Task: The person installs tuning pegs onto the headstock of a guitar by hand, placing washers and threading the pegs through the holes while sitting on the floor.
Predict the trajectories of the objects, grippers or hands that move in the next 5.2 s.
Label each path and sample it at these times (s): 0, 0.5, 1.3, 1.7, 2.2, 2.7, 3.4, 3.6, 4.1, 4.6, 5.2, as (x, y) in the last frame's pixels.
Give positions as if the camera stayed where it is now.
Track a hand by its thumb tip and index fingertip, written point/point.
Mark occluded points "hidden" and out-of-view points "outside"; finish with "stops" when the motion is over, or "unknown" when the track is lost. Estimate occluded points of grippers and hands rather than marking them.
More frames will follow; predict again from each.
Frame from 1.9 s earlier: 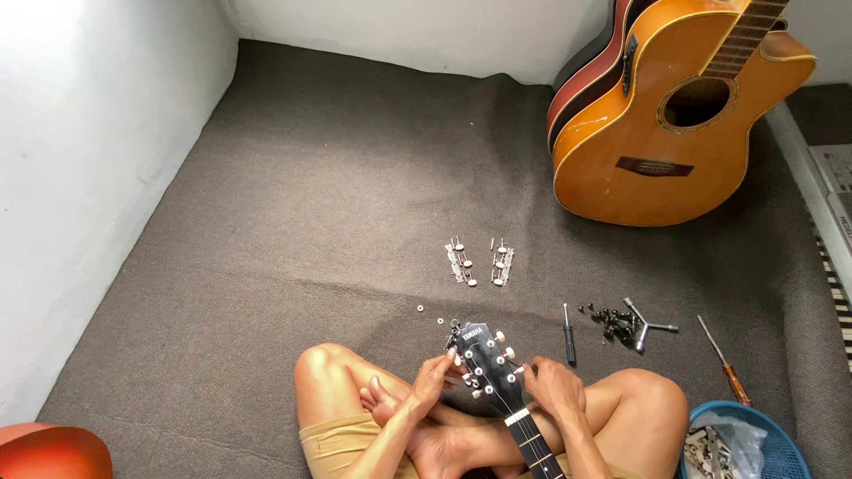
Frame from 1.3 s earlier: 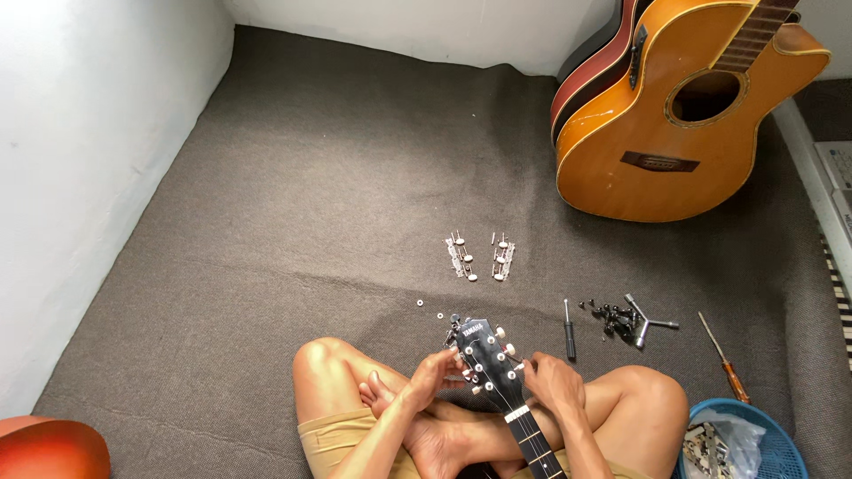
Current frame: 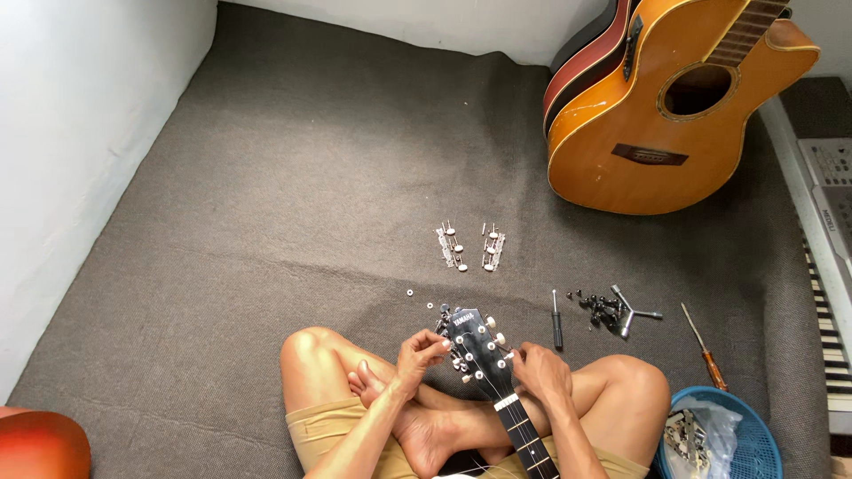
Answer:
right hand: (515, 350)/(522, 364) (516, 349)/(523, 361) (518, 350)/(524, 361) (517, 350)/(523, 359) (526, 337)/(526, 342) (471, 338)/(473, 335) (464, 348)/(466, 347) stops

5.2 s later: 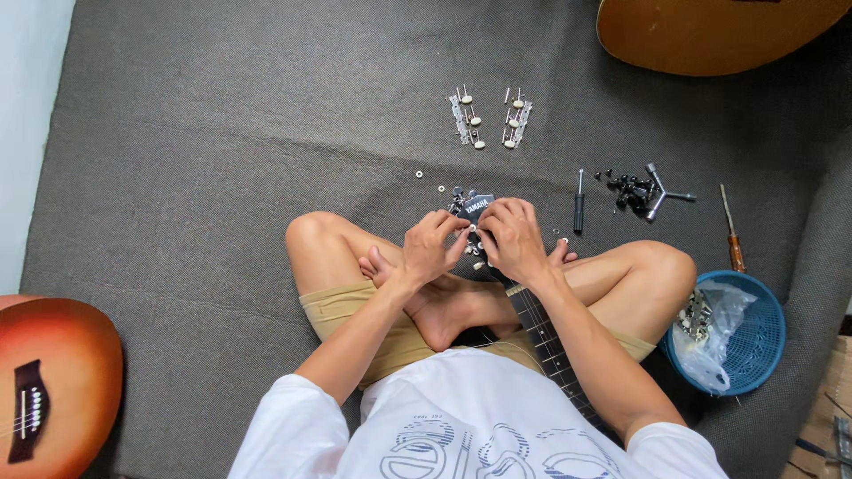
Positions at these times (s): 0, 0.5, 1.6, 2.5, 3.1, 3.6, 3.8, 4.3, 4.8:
left hand: (467, 230)/(466, 226) (466, 231)/(461, 233) (461, 227)/(460, 228) (477, 231)/(477, 233) (435, 274)/(446, 256) (492, 222)/(497, 206) (494, 221)/(502, 208) stops
right hand: (478, 230)/(481, 231) (472, 229)/(476, 230) (478, 230)/(481, 230) (534, 216)/(533, 221) (529, 214)/(522, 207) (507, 203)/(510, 217) (505, 202)/(511, 217) (491, 203)/(499, 221) (509, 210)/(505, 203)

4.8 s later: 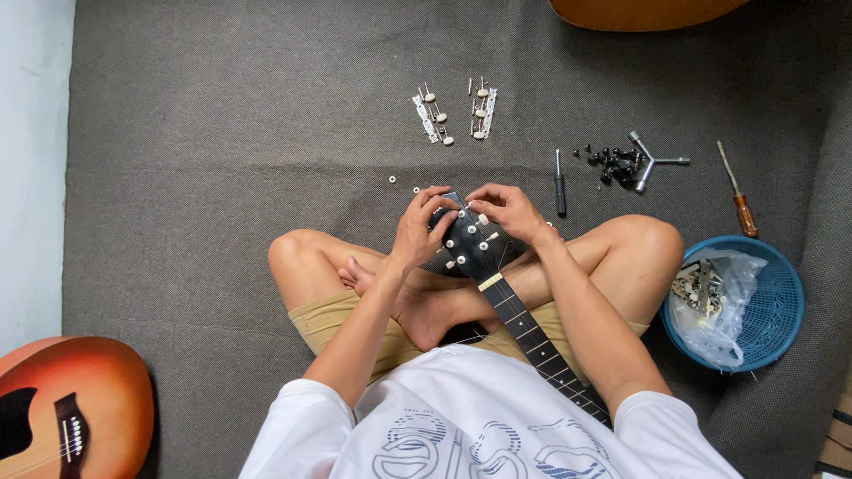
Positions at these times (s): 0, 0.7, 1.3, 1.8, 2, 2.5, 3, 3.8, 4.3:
left hand: (454, 212)/(456, 208) (457, 214)/(456, 209) (455, 215)/(461, 208) (455, 215)/(459, 209) (451, 214)/(455, 208) (448, 218)/(445, 214) (445, 222)/(439, 217) (447, 227)/(440, 223) (448, 229)/(441, 225)
right hand: (471, 204)/(467, 197) (468, 196)/(484, 209) (471, 199)/(470, 204) (466, 197)/(476, 211) (465, 200)/(464, 197) (468, 197)/(477, 213) (467, 204)/(466, 200) (465, 199)/(467, 198) (466, 197)/(473, 208)

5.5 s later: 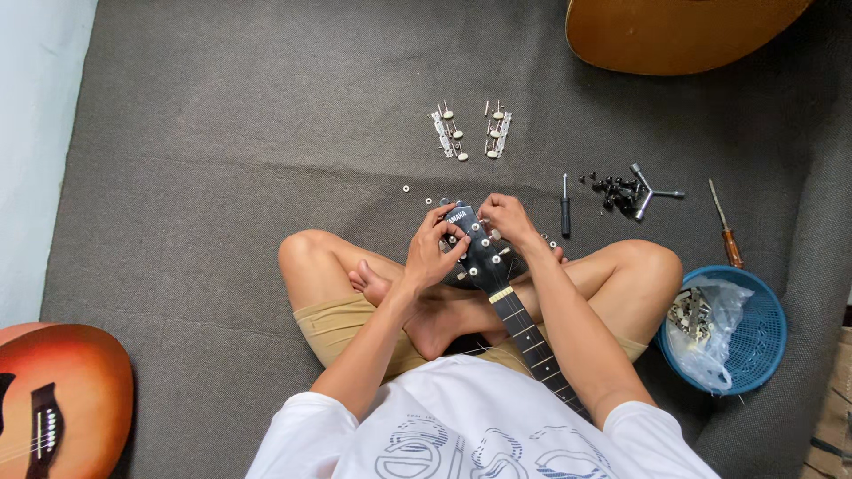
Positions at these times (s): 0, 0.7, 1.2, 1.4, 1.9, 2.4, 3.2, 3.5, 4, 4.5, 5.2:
right hand: (477, 210)/(479, 216) (483, 209)/(483, 218) (481, 209)/(483, 215) (477, 209)/(482, 217) (483, 212)/(476, 217) (477, 212)/(492, 228) (481, 215)/(488, 233) (480, 216)/(491, 223) (484, 221)/(479, 219) (477, 213)/(473, 217) (479, 213)/(486, 220)

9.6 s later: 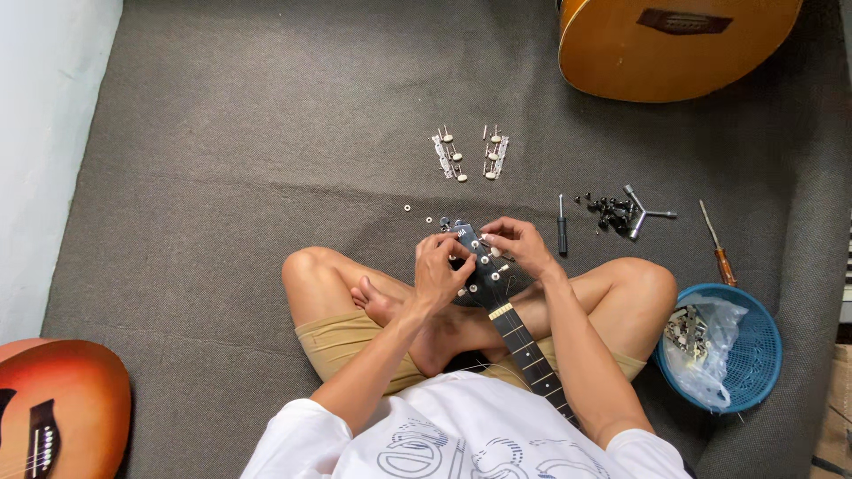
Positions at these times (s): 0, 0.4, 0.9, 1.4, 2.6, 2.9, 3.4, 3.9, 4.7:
left hand: (472, 258)/(465, 258) (479, 260)/(478, 247) (474, 260)/(469, 257) (472, 260)/(468, 255) (472, 253)/(465, 255) (470, 253)/(464, 256) (469, 256)/(464, 258) (477, 254)/(480, 249) (469, 244)/(471, 241)
right hand: (485, 239)/(483, 230) (478, 230)/(482, 239) (487, 238)/(485, 233) (484, 235)/(482, 229) (488, 235)/(489, 233) (486, 248)/(485, 240) (488, 240)/(481, 234) (489, 250)/(485, 243) (522, 244)/(519, 236)

